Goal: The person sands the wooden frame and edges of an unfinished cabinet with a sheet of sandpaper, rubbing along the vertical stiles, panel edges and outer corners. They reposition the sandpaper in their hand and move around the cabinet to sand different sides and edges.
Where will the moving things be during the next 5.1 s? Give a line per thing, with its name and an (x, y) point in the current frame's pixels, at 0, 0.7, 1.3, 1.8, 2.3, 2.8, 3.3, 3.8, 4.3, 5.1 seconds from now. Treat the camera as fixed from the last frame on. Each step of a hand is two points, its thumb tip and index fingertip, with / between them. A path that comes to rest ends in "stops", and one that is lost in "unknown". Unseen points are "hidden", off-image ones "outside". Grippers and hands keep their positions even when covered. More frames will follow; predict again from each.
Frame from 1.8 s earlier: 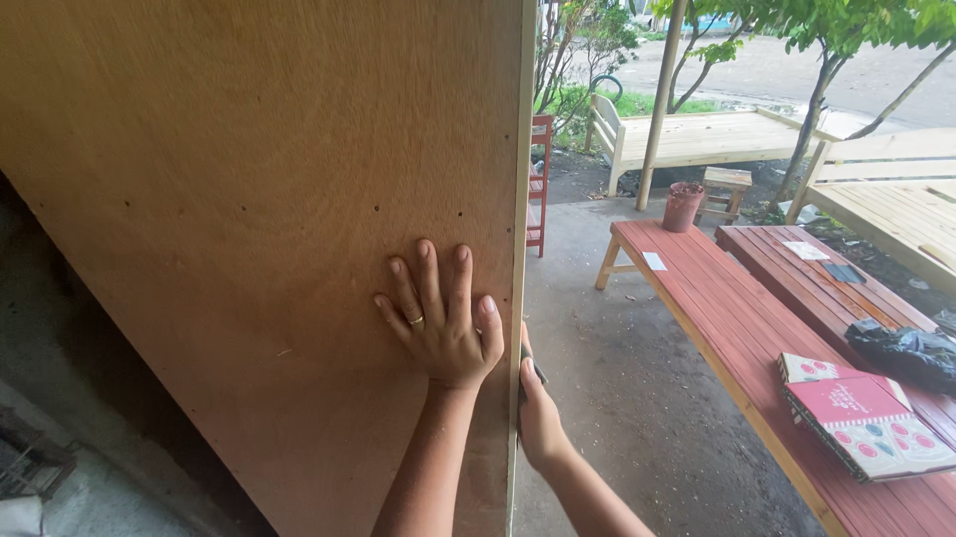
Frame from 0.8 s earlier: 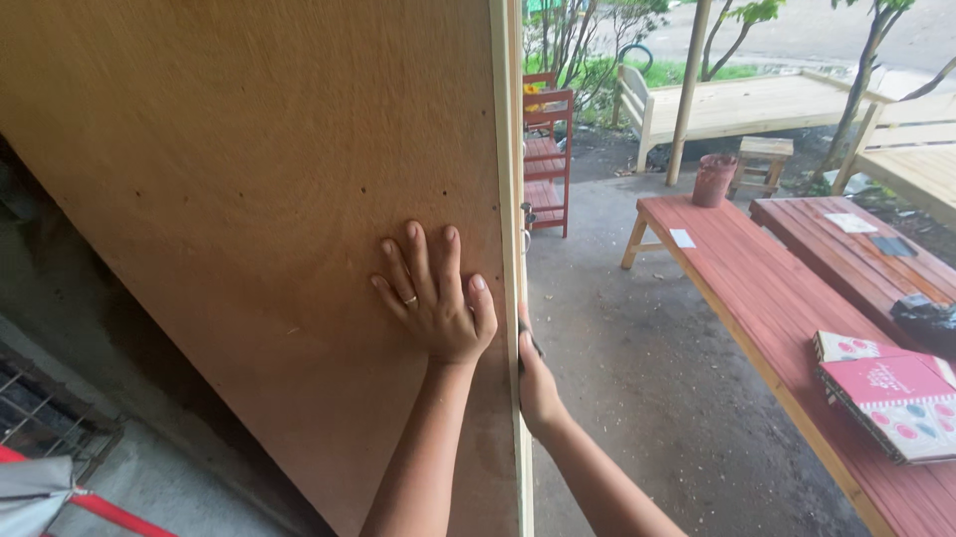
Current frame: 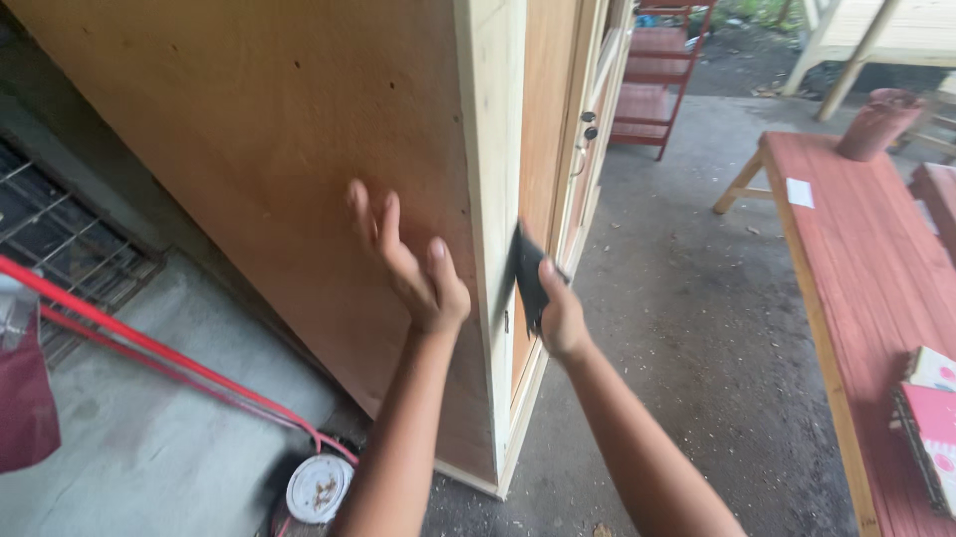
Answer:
folded dark gray sandpaper sheet: (532, 279) (513, 328) (502, 329) (509, 338) (513, 336) (510, 332) (497, 301) (487, 205) (490, 136) (483, 206)
left hand: (435, 246)/(387, 202) (474, 309)/(397, 295) (466, 316)/(404, 298) (468, 315)/(407, 296) (469, 313)/(408, 292) (469, 310)/(405, 290) (470, 311)/(404, 291) (460, 294)/(384, 272) (430, 237)/(365, 184) (418, 230)/(361, 182)
right hand: (544, 268)/(522, 240) (515, 307)/(486, 307) (504, 306)/(480, 299) (505, 310)/(479, 309) (509, 305)/(483, 309) (507, 305)/(480, 308) (500, 285)/(485, 257) (485, 248)/(486, 190) (480, 186)/(492, 124) (454, 267)/(459, 181)

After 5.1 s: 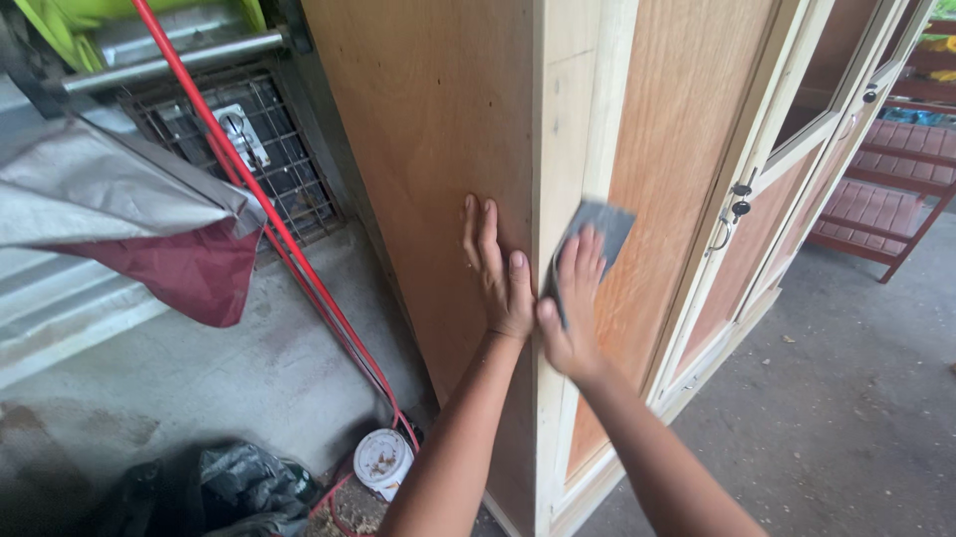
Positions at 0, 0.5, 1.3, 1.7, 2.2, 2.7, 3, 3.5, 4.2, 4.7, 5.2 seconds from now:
folded dark gray sandpaper sheet: (589, 251) (587, 268) (758, 392) (920, 399) outside outside outside outside (939, 39) (900, 26) (910, 3)
left hand: (519, 255)/(489, 202) (506, 257)/(479, 206) (738, 382)/(730, 330) (911, 370)/(907, 334) outside outside outside outside (932, 24)/(913, 15) outside outside
right hand: (540, 298)/(574, 223) (534, 302)/(569, 241) (776, 399)/(784, 354) (935, 398)/(939, 353) outside outside outside outside (953, 34)/(944, 30) (887, 29)/outside (882, 6)/outside

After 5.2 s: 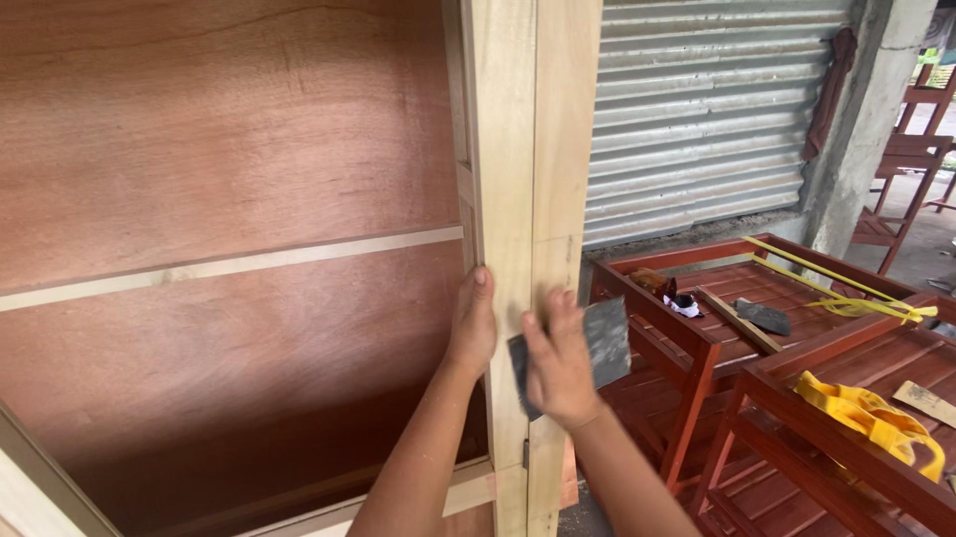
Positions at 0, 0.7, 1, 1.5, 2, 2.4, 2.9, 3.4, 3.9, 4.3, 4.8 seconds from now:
folded dark gray sandpaper sheet: (569, 355) (555, 373) (541, 271) (549, 301) (555, 231) (539, 328) (540, 314) (535, 305) (534, 214) (533, 216) (533, 359)
left hand: (480, 268)/(504, 273) (490, 273)/(517, 292) (487, 270)/(510, 294) (523, 277)/(510, 251) (495, 289)/(501, 245) (463, 293)/(487, 248) (465, 282)/(486, 248) (462, 277)/(479, 248) (459, 281)/(486, 253) (462, 282)/(490, 259) (452, 280)/(488, 261)
right hand: (540, 337)/(529, 305) (573, 328)/(602, 279) (579, 209)/(622, 182) (588, 244)/(605, 221) (552, 220)/(620, 174) (528, 305)/(583, 259) (530, 278)/(597, 227) (524, 276)/(596, 228) (532, 182)/(603, 135) (533, 169)/(595, 117) (525, 339)/(573, 300)

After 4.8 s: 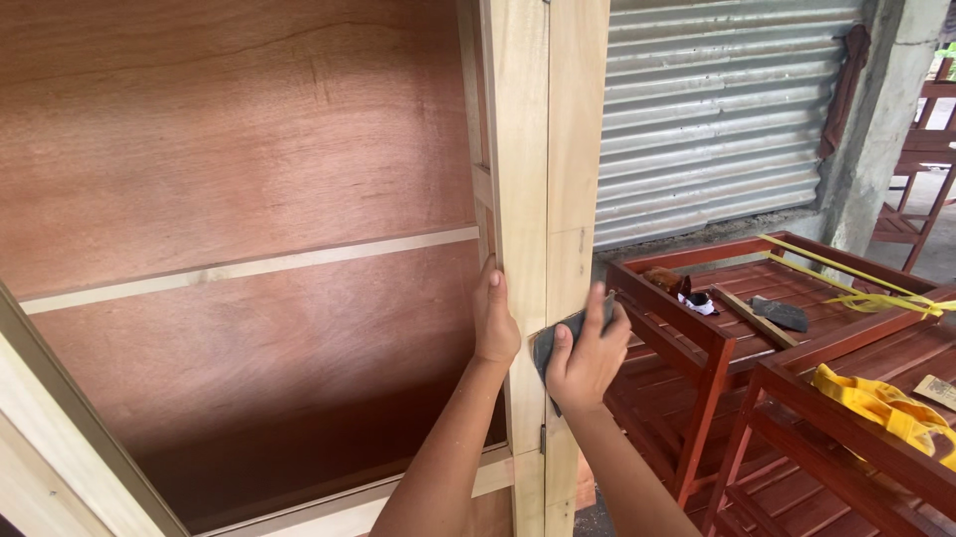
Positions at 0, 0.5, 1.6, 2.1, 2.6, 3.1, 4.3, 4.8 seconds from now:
folded dark gray sandpaper sheet: (569, 346) (548, 135) (519, 237) (514, 237) (524, 293) (526, 303) (542, 290) (543, 298)
left hand: (493, 270)/(523, 254) (481, 277)/(516, 253) (461, 286)/(494, 262) (458, 284)/(493, 261) (478, 284)/(493, 269) (494, 284)/(494, 266) (475, 280)/(493, 264) (474, 281)/(493, 266)
right hand: (561, 327)/(607, 288) (547, 81)/(615, 28) (521, 197)/(576, 154) (516, 200)/(572, 157) (526, 256)/(574, 217) (523, 269)/(579, 230) (517, 268)/(598, 228) (520, 271)/(599, 236)

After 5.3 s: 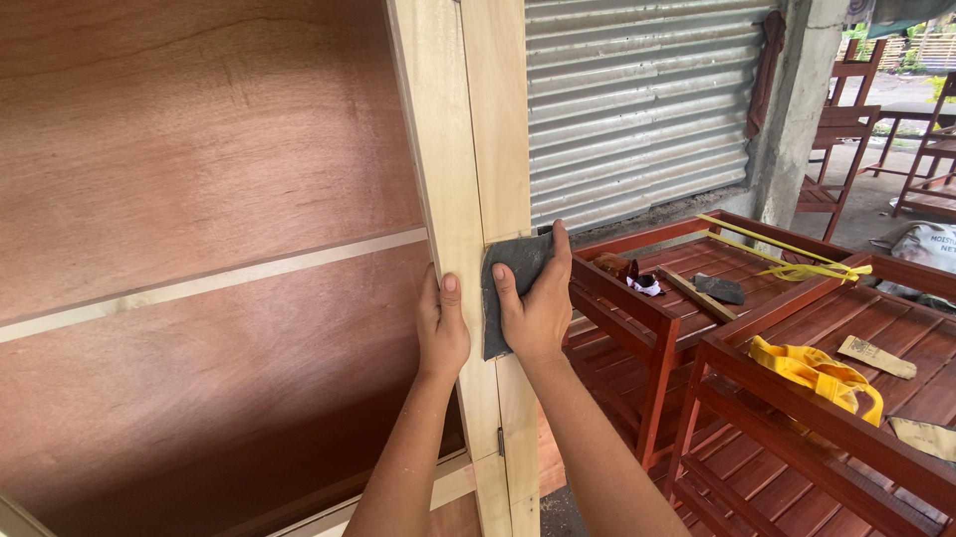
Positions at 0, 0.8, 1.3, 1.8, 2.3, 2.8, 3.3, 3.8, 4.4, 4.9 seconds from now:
folded dark gray sandpaper sheet: (518, 291) (519, 295) (518, 284) (519, 286) (523, 297) (524, 305) (523, 306) (512, 256) (500, 271) (495, 253)
left hand: (447, 275)/(463, 258) (447, 275)/(463, 254) (447, 275)/(464, 259) (449, 275)/(464, 258) (448, 276)/(463, 258) (444, 279)/(461, 265) (444, 280)/(462, 268) (441, 279)/(450, 259) (437, 275)/(449, 264) (422, 275)/(436, 264)
right hand: (493, 265)/(567, 224) (497, 270)/(567, 231) (501, 254)/(568, 214) (506, 254)/(568, 216) (507, 269)/(567, 233) (511, 278)/(568, 241) (509, 278)/(565, 242) (499, 221)/(555, 180) (490, 245)/(528, 204) (471, 231)/(532, 174)

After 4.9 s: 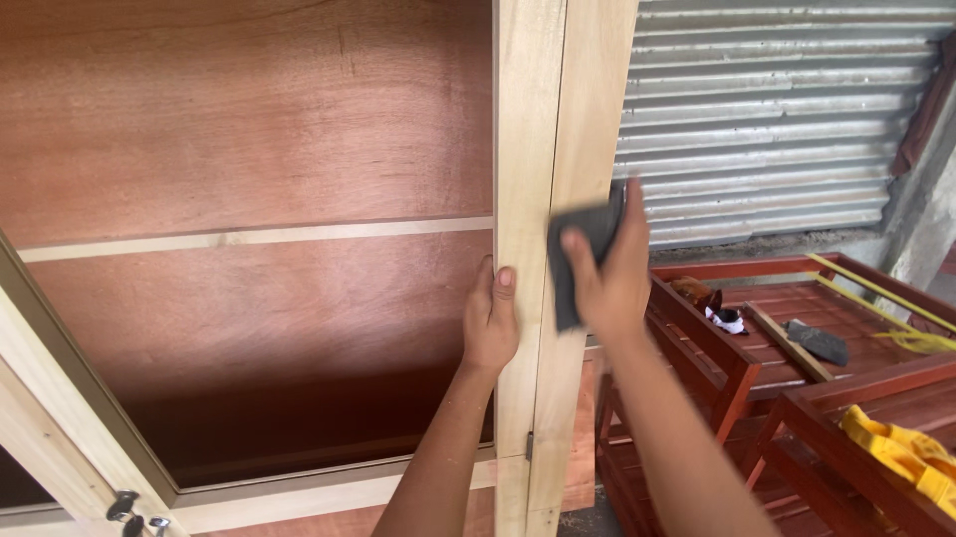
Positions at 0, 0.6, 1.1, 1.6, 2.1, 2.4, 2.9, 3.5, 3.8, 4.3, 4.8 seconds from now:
folded dark gray sandpaper sheet: (584, 260) (592, 345) (623, 71) (588, 368) (633, 347) (711, 415) (839, 486) (890, 503) (880, 495) (827, 482) (639, 443)
left hand: (505, 269)/(519, 260) (532, 267)/(530, 258) (534, 271)/(536, 261) (530, 267)/(537, 264) (521, 283)/(493, 257) (633, 382)/(626, 383) (801, 439)/(796, 459) (855, 456)/(845, 475) (843, 461)/(833, 470) (779, 445)/(821, 456) (637, 433)/(614, 396)
right hand: (563, 233)/(642, 182) (582, 326)/(640, 289) (612, 32)/outside (598, 346)/(610, 313) (671, 345)/(636, 359) (780, 404)/(735, 406) (930, 477)/(867, 447) (931, 495)/(903, 484) (947, 488)/(920, 472) (883, 480)/(859, 459) (690, 428)/(678, 400)

